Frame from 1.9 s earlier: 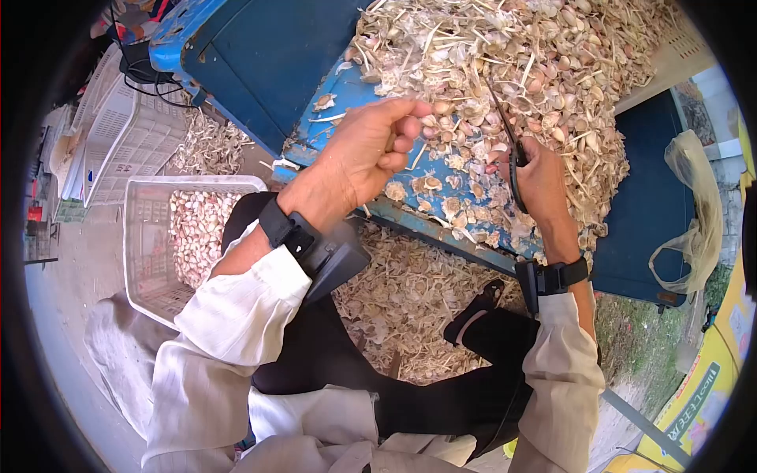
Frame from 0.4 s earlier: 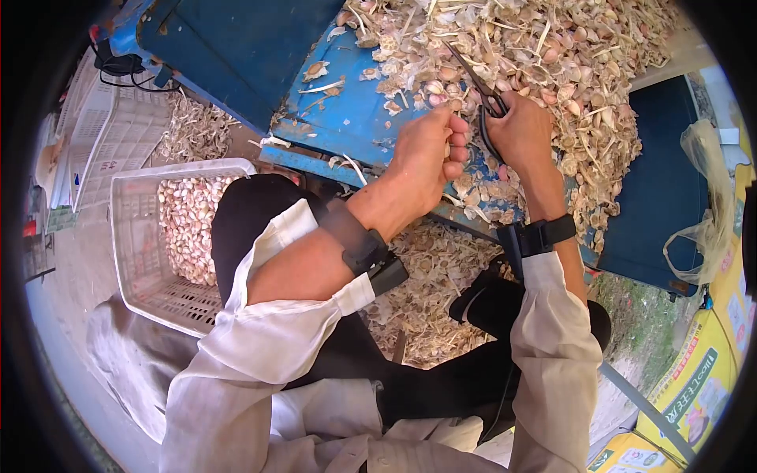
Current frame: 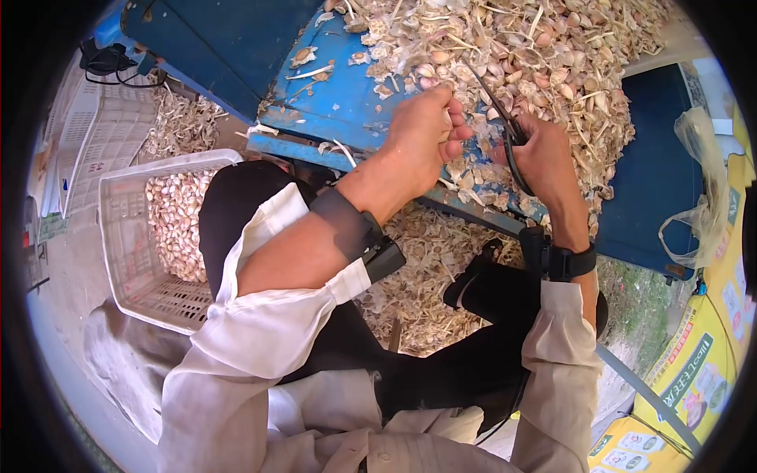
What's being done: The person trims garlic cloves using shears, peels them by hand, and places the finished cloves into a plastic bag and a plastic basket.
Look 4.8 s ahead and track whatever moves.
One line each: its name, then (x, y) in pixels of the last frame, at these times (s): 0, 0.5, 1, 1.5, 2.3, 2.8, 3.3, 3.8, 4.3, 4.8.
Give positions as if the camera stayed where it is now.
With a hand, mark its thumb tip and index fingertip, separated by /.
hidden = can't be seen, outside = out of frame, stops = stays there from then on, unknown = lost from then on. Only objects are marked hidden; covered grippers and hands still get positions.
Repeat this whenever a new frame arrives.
black metal shears: (506, 121) (531, 78) (553, 93) (527, 164) (515, 71) (538, 89) (522, 152) (508, 167) (557, 152) (516, 110)
handful of garlic cloves: (448, 117) (459, 161) (494, 117) (490, 104) (452, 138) (478, 113) (451, 113) (455, 130) (434, 108) hidden
left hand: (443, 83)/(462, 105) (469, 110)/(476, 138) (493, 109)/(499, 126) (485, 104)/(498, 110) (456, 95)/(473, 118) (503, 118)/(505, 120) (487, 120)/(487, 113) (459, 143)/(469, 143) (480, 116)/(467, 142) (175, 222)/(154, 204)
right hand: (498, 143)/(509, 140) (515, 91)/(523, 91) (511, 101)/(519, 109) (506, 179)/(530, 194) (494, 82)/(503, 84) (497, 97)/(505, 103) (501, 168)/(522, 170) (508, 187)/(538, 181) (527, 167)/(546, 173) (522, 129)/(531, 123)

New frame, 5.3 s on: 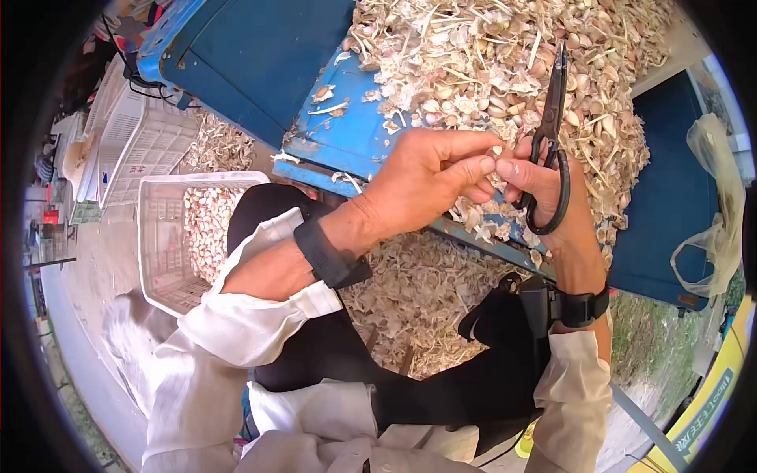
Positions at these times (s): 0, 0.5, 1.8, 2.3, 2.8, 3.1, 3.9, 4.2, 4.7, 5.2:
black metal shears: (549, 135) (498, 171) (473, 162) (472, 97) (459, 77) (460, 100) (490, 104) (468, 95) (502, 102) (479, 142)
handful of garlic cloves: (496, 156) (448, 126) (413, 112) (380, 104) (397, 118) (411, 117) (406, 108) (408, 137) (432, 146) (426, 141)
left hand: (496, 166)/(503, 142) (438, 121)/(455, 118) (423, 110)/(434, 110) (385, 99)/(397, 100) (399, 116)/(409, 117) (404, 110)/(419, 116) (394, 98)/(415, 95) (406, 104)/(424, 108) (434, 119)/(449, 121) (427, 112)/(433, 110)
right hand: (509, 157)/(515, 153) (476, 192)/(512, 188) (457, 179)/(491, 172) (443, 119)/(463, 122) (425, 117)/(430, 109) (431, 130)/(453, 123) (461, 127)/(483, 136) (479, 110)/(487, 103) (459, 129)/(469, 120) (447, 168)/(482, 164)

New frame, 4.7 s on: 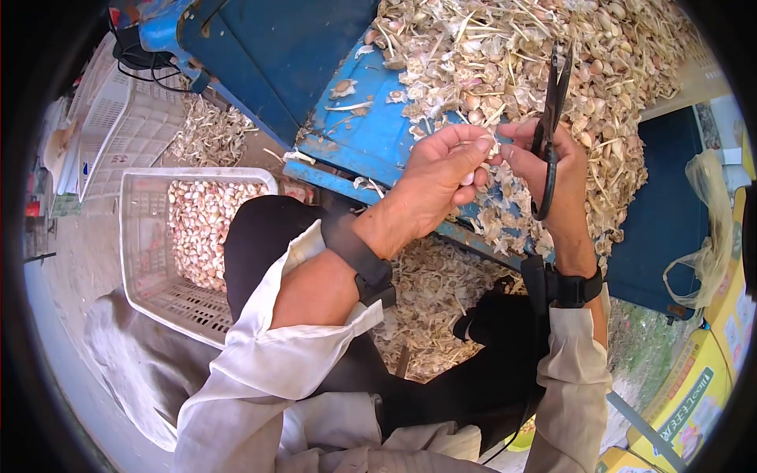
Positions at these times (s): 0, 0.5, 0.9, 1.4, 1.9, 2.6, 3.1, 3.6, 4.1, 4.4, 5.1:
black metal shears: (549, 130) (518, 164) (537, 152) (532, 173) (529, 139) (522, 123) (499, 189) (524, 163) (475, 93) (470, 89) (534, 124)
handful of garlic cloves: (475, 163) (469, 158) (481, 190) (464, 157) (453, 144) (478, 163) (461, 145) (438, 126) hidden hidden hidden
left hand: (483, 137)/(492, 139) (476, 130)/(477, 126) (490, 169)/(496, 170) (463, 132)/(479, 134) (447, 121)/(465, 122) (480, 140)/(488, 152) (458, 132)/(467, 133) (424, 92)/(441, 100) (224, 256)/(201, 230) (240, 169)/(242, 148) (487, 143)/(489, 141)
right hand: (505, 151)/(512, 142) (488, 187)/(517, 185) (502, 180)/(515, 163) (510, 190)/(542, 188) (497, 151)/(512, 166) (494, 146)/(507, 139) (476, 208)/(514, 214) (488, 179)/(500, 191) (471, 108)/(483, 114) (464, 108)/(477, 110) (489, 159)/(504, 136)

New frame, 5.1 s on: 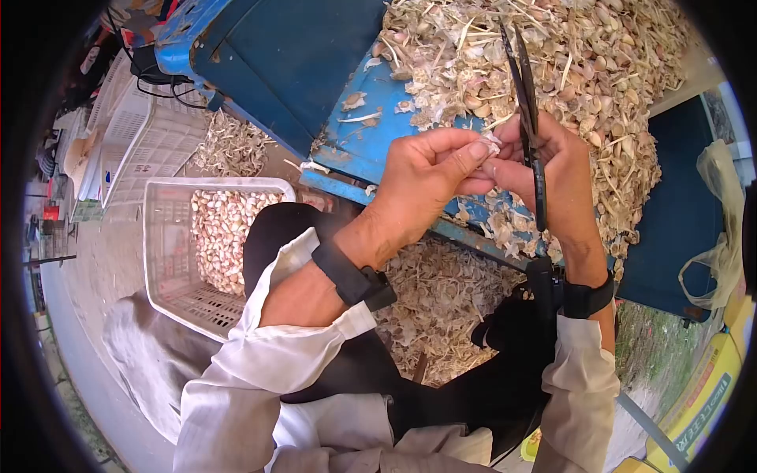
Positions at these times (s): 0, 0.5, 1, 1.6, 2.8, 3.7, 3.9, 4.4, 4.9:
black metal shears: (530, 124) (527, 141) (502, 179) (470, 87) (521, 192) (511, 106) (527, 110) (449, 87) (487, 88)
handful of garlic cloves: (488, 144) (456, 150) (445, 133) (426, 159) (456, 130) (445, 157) (468, 150) (372, 104) (382, 118)
left hand: (485, 146)/(489, 144) (448, 129)/(461, 143) (438, 120)/(449, 137) (420, 119)/(441, 137) (468, 126)/(467, 115) (442, 133)/(456, 139) (472, 134)/(492, 138) (353, 73)/(371, 67) (357, 71)/(385, 93)
right hand: (488, 161)/(502, 138) (494, 171)/(520, 158) (481, 200)/(515, 205) (471, 106)/(481, 98) (497, 203)/(528, 224) (482, 125)/(489, 123) (482, 138)/(486, 132) (442, 109)/(448, 105) (474, 109)/(482, 106)

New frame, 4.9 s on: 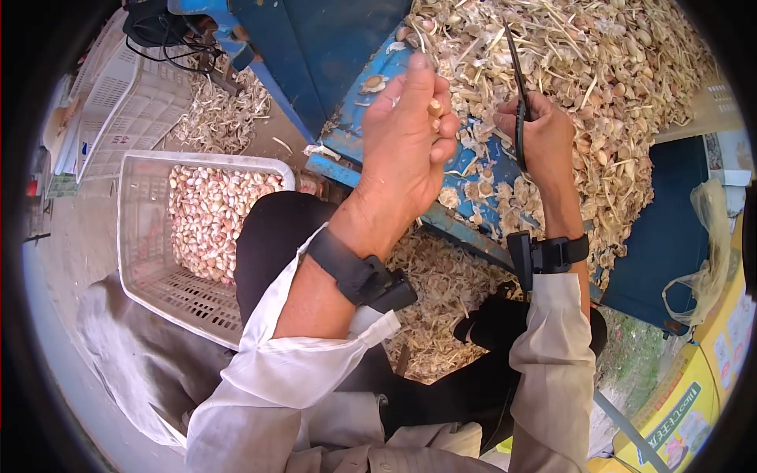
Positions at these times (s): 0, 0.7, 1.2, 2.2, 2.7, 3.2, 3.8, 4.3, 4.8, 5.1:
black metal shears: (520, 97) (451, 146) (487, 92) (533, 122) (565, 194) (508, 134) (482, 126) (470, 120) (567, 169) (533, 226)
handful of garlic cloves: (434, 114) (380, 80) (416, 100) (501, 133) (502, 163) (479, 137) (448, 129) (405, 123) (456, 194) (446, 225)
left hand: (417, 57)/(440, 87) (346, 24)/(378, 31) (412, 44)/(424, 52) (516, 130)/(516, 138) (536, 176)/(527, 178) (498, 90)/(517, 102) (484, 117)/(475, 126) (418, 75)/(420, 78) (479, 151)/(493, 155) (475, 186)/(487, 175)
right hand: (504, 115)/(511, 113) (463, 161)/(455, 133) (503, 114)/(504, 107) (508, 137)/(515, 135) (555, 221)/(577, 207) (500, 143)/(512, 139) (483, 141)/(488, 136) (467, 140)/(477, 137) (508, 204)/(529, 178) (510, 254)/(549, 241)

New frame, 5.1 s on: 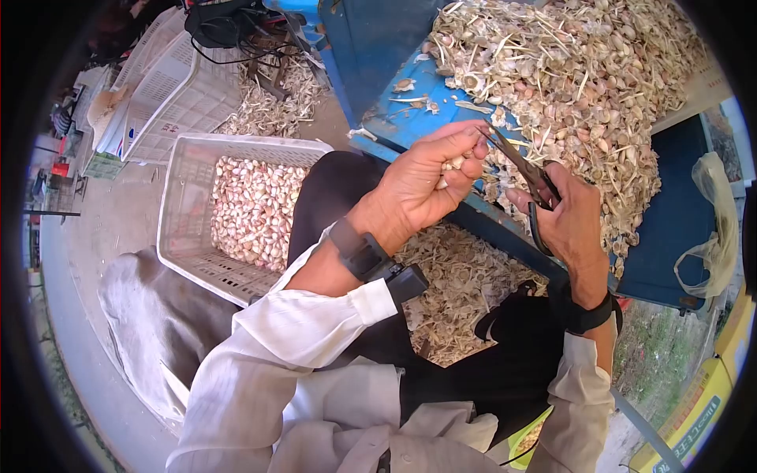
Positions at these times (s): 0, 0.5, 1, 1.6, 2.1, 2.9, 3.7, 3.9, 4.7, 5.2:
black metal shears: (529, 176) (599, 194) (625, 221) (635, 228) (638, 231) (683, 287) (663, 302) (663, 289) (590, 217) (620, 206)
single garlic clove: hidden hidden hidden hidden hidden hidden hidden hidden (582, 165) (555, 124)
left hand: (471, 131)/(482, 128) (239, 132)/(257, 124) (299, 133)/(306, 115) (527, 190)/(528, 183) (543, 189)/(534, 184) (382, 145)/(374, 121) (565, 175)/(562, 167) (550, 163)/(540, 153) (576, 164)/(577, 159) (554, 118)/(554, 123)
right hand: (511, 198)/(546, 192) (570, 200)/(577, 211) (595, 225)/(602, 225) (611, 234)/(616, 235) (615, 233)/(619, 234) (657, 273)/(656, 274) (638, 294)/(642, 300) (639, 284)/(643, 290) (576, 228)/(594, 243) (596, 204)/(597, 226)

